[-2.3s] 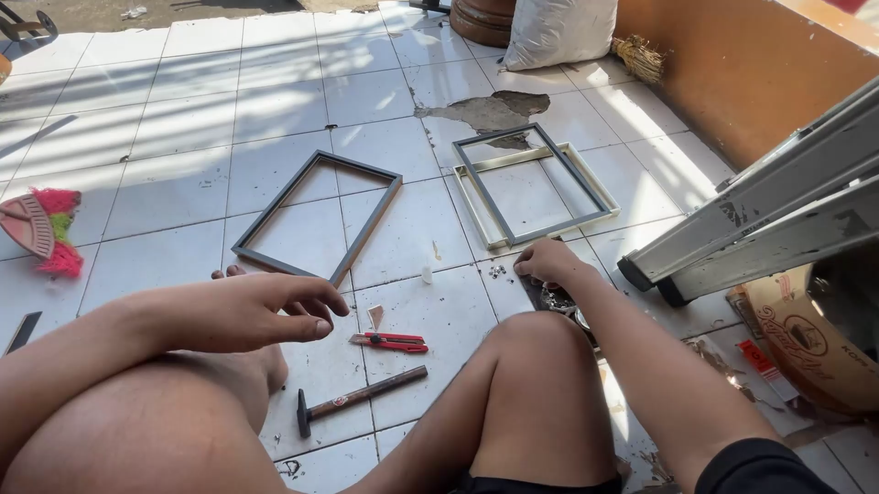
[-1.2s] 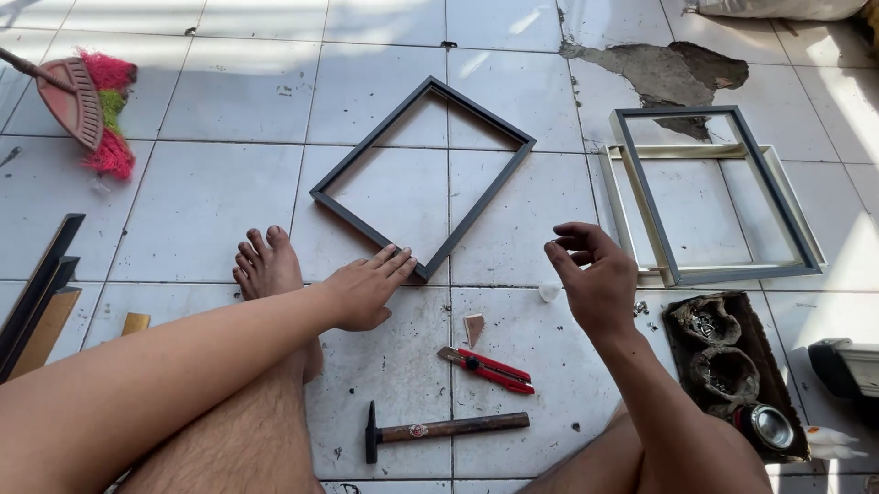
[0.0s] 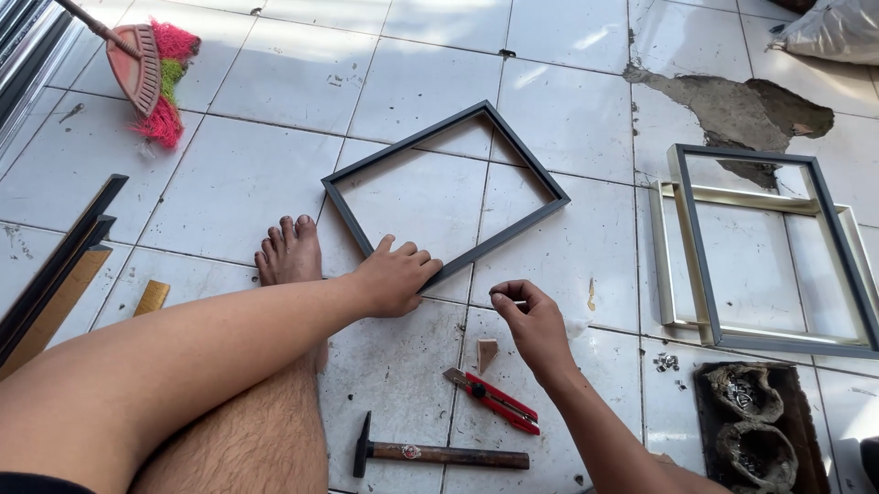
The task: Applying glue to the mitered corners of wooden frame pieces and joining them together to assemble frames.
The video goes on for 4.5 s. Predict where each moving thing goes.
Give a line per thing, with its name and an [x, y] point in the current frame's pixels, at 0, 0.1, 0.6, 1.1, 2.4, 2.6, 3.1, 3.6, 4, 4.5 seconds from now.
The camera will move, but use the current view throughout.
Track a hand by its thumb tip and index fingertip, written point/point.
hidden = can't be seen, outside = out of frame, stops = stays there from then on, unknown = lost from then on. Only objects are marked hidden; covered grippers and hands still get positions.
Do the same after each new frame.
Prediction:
black and gold picture frame: [445, 196] [448, 192] [431, 199] [430, 183] stops
left hand: [416, 297]/[432, 266] [406, 279]/[425, 257] [419, 279]/[435, 275] [392, 297]/[436, 269] [392, 298]/[438, 269] [392, 299]/[438, 268] [390, 301]/[438, 269] [392, 302]/[439, 269] [398, 302]/[439, 273] [402, 303]/[444, 269]
right hand: [495, 298]/[492, 292] [504, 299]/[498, 293] [501, 288]/[499, 281] [460, 278]/[455, 272] [458, 279]/[456, 269] [455, 280]/[454, 273] [455, 279]/[451, 271] [458, 280]/[455, 269] [454, 326]/[449, 309] [426, 474]/[422, 452]

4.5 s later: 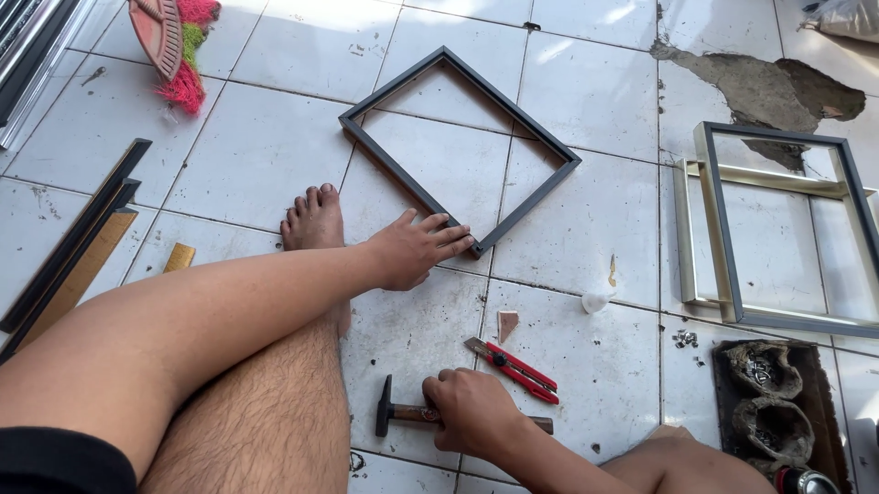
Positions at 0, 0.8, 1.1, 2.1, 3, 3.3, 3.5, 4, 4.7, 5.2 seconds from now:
hammer with wooden handle: [460, 417] [512, 292] [514, 287] [514, 291] [471, 355] stops
left hand: [425, 269]/[468, 237] [432, 256]/[461, 244] [438, 255]/[464, 243] [437, 258]/[464, 243] [388, 273]/[375, 235] [426, 248]/[427, 222] [444, 318]/[467, 275] [379, 342]/[403, 304] [365, 279]/[422, 272] [389, 237]/[433, 229]
right hand: [446, 430]/[442, 409] [508, 286]/[498, 245] [508, 281]/[500, 239] [506, 288]/[500, 249] [453, 308]/[474, 288] [443, 262]/[471, 242] [463, 282]/[483, 260] [437, 316]/[456, 288] [340, 280]/[379, 261] [360, 241]/[390, 222]

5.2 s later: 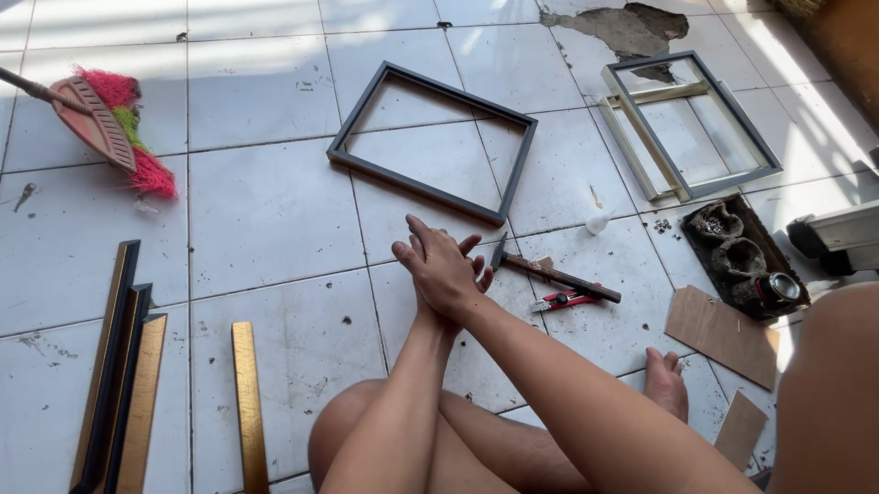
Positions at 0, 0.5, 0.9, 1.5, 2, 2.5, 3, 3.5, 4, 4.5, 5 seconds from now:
black and gold picture frame: [433, 143] [433, 143] [433, 143] [433, 143] [413, 162] [394, 207] [401, 243] [356, 205] [363, 210] [381, 186] [377, 174]
hammer with wooden handle: [554, 274] [554, 274] [544, 304] [562, 278] [569, 276] [569, 276] [568, 276] [550, 305] [540, 305] stops
left hand: [409, 245]/[437, 225] [403, 255]/[439, 233] [424, 262]/[436, 252] [459, 301]/[415, 282] [422, 260]/[402, 249] [436, 282]/[457, 269] [485, 290]/[446, 277] [425, 273]/[408, 230] [421, 269]/[424, 257] [457, 282]/[429, 244] [446, 280]/[423, 240]
right hand: [397, 255]/[407, 231] [410, 273]/[411, 244] [513, 293]/[503, 261] [551, 282]/[547, 252] [449, 255]/[444, 240] [557, 245]/[552, 243] [516, 276]/[517, 254] [514, 304]/[507, 288] [614, 214]/[614, 216] [634, 234]/[634, 232] [521, 198]/[520, 192]

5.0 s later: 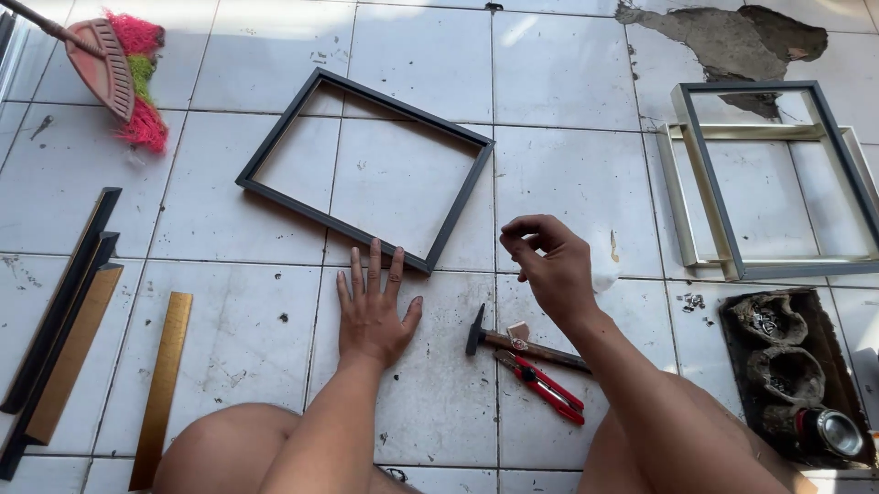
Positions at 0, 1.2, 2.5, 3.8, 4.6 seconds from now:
black and gold picture frame: [367, 169] [346, 159] [346, 161] hidden [348, 171]
hammer with wooden handle: [532, 350] [532, 350] [532, 350] [489, 291] [475, 293]
right hand: [505, 236]/[507, 227] [444, 248]/[442, 241] [435, 257]/[417, 210] [454, 274]/[437, 238] [443, 279]/[425, 240]

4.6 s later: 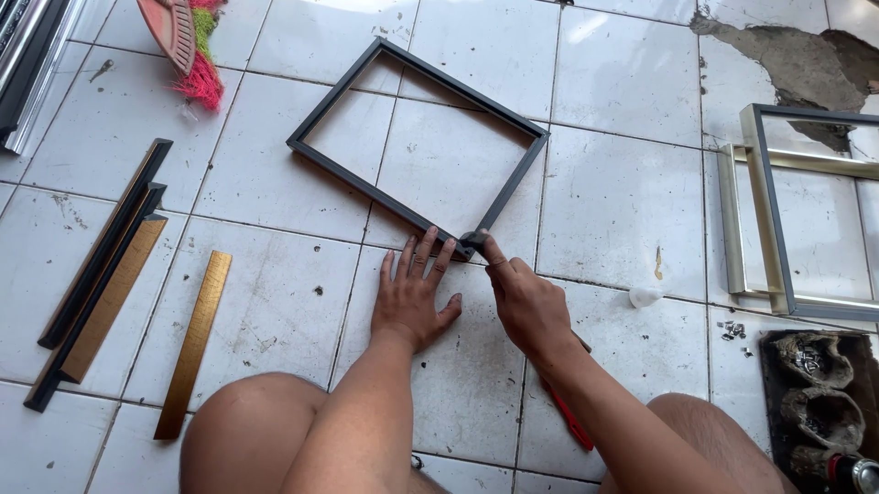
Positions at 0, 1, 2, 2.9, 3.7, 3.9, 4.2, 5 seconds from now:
black and gold picture frame: [419, 147] [418, 142] [424, 114] [446, 150] [610, 101] [717, 69] [847, 129] outside
hammer with wooden handle: [522, 288] [518, 291] [549, 251] [549, 251] [573, 308] [568, 301] stops
left hand: [456, 296]/[453, 240] [458, 295]/[454, 238] [463, 290]/[441, 266] [458, 289]/[442, 247] [479, 236]/[505, 234] [485, 193]/[544, 195] [601, 111]/[660, 104] [522, 291]/[532, 287]
right hand: [495, 270]/[483, 228] [496, 271]/[488, 235] [454, 223]/[460, 191] [475, 284]/[474, 244] [564, 287]/[559, 275] [676, 264]/[629, 260] [735, 274]/[698, 268] [858, 246]/[824, 265]

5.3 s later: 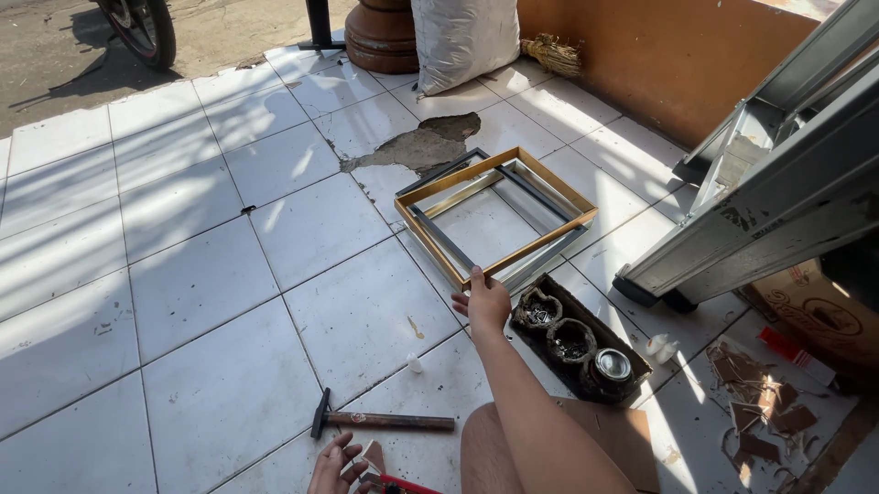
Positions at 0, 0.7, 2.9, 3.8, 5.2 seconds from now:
black and gold picture frame: [496, 215] [475, 245] stops
hammer with wooden handle: [383, 420] [367, 415] outside outside outside
left hand: [332, 450]/[347, 438] outside outside outside outside
right hand: [478, 270]/[473, 281] [364, 454]/[345, 419] outside outside outside

